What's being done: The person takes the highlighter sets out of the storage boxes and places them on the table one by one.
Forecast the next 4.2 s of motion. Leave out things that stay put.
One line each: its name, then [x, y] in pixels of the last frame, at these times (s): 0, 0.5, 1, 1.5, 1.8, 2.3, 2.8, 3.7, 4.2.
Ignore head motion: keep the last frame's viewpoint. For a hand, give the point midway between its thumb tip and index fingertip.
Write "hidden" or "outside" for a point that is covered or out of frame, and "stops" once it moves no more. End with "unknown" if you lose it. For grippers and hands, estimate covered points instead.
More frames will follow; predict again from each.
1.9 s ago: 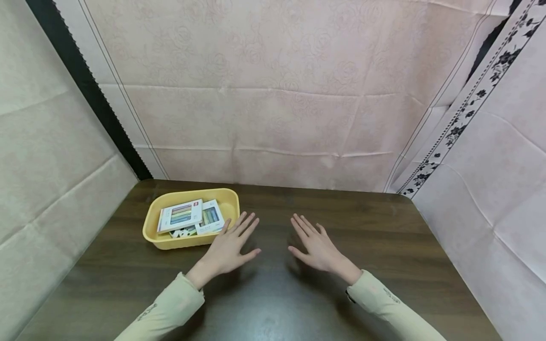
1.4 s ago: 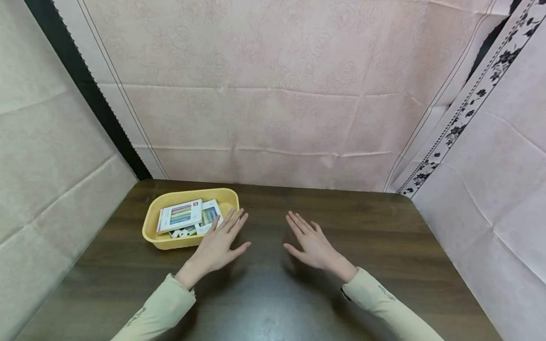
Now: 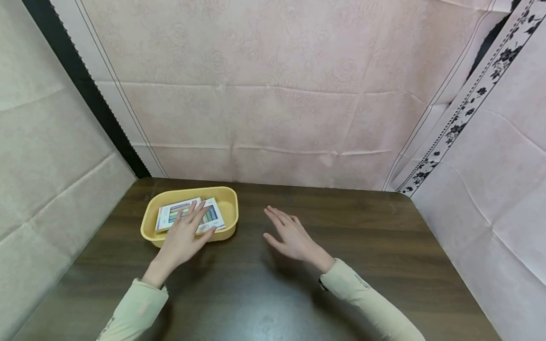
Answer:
left hand: [211, 218] [194, 212] [178, 212] [161, 206] [155, 205] [153, 203] [157, 204] stops
right hand: [262, 221] [256, 220] [249, 218] [247, 218] [243, 216] [235, 214] [229, 212] [216, 213] [211, 210]

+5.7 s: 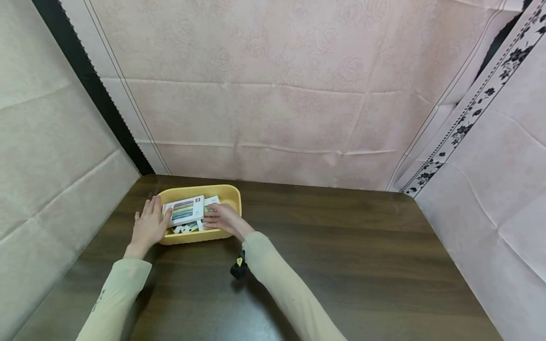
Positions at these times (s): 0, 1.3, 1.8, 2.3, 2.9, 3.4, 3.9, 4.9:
white highlighter set box: [183, 210] [183, 211] [183, 211] [186, 211] [195, 211] [197, 211] stops

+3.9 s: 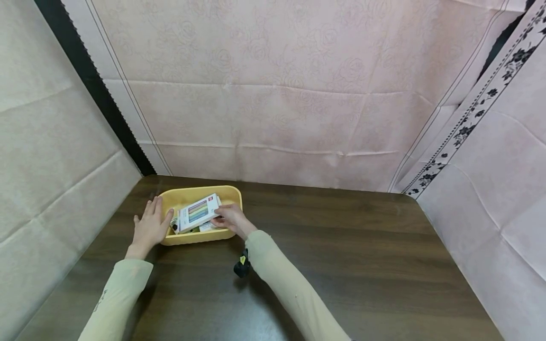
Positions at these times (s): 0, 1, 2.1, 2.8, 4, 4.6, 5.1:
white highlighter set box: [199, 212] [200, 210] [204, 209] [207, 207] [223, 207] [234, 210] [244, 213]
right hand: [211, 210] [213, 205] [220, 201] [226, 197] [241, 190] [249, 190] [257, 192]

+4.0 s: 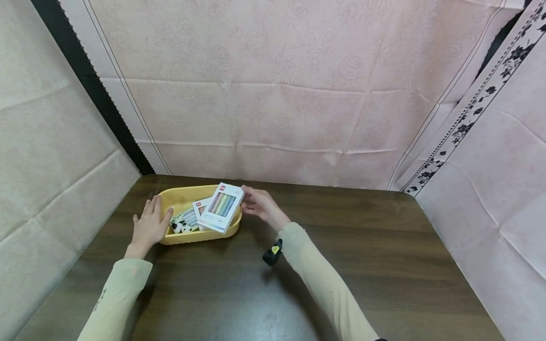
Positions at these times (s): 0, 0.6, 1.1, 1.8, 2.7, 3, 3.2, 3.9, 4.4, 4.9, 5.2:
white highlighter set box: [222, 207] [233, 209] [243, 212] [251, 211] [258, 214] [260, 216] [261, 218] [264, 221] stops
right hand: [240, 189] [248, 189] [256, 191] [265, 191] [271, 193] [272, 196] [272, 197] [276, 200] [277, 203] stops

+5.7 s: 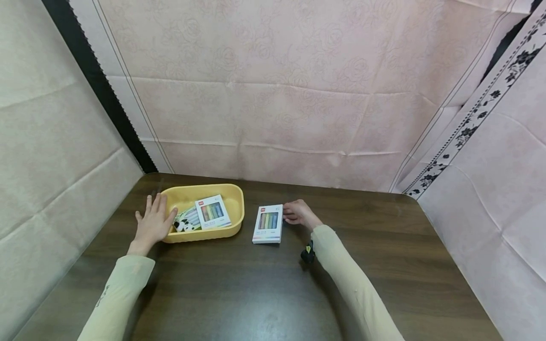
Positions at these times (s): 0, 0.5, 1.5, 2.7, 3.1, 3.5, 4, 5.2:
right hand: [281, 207] [283, 207] [284, 208] [285, 207] [285, 205] [284, 204] [280, 202] [262, 200]

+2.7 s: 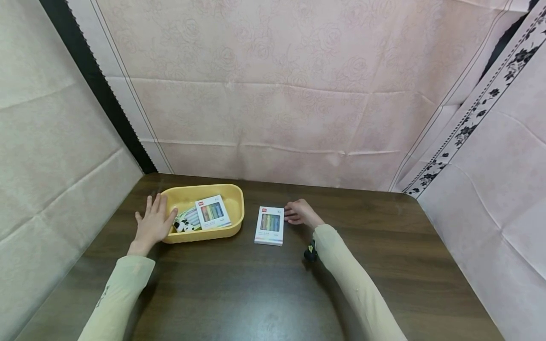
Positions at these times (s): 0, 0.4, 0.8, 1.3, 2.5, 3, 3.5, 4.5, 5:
right hand: [285, 207] [285, 205] [284, 204] [280, 202] [262, 200] [254, 200] [246, 200] [235, 200] [232, 199]

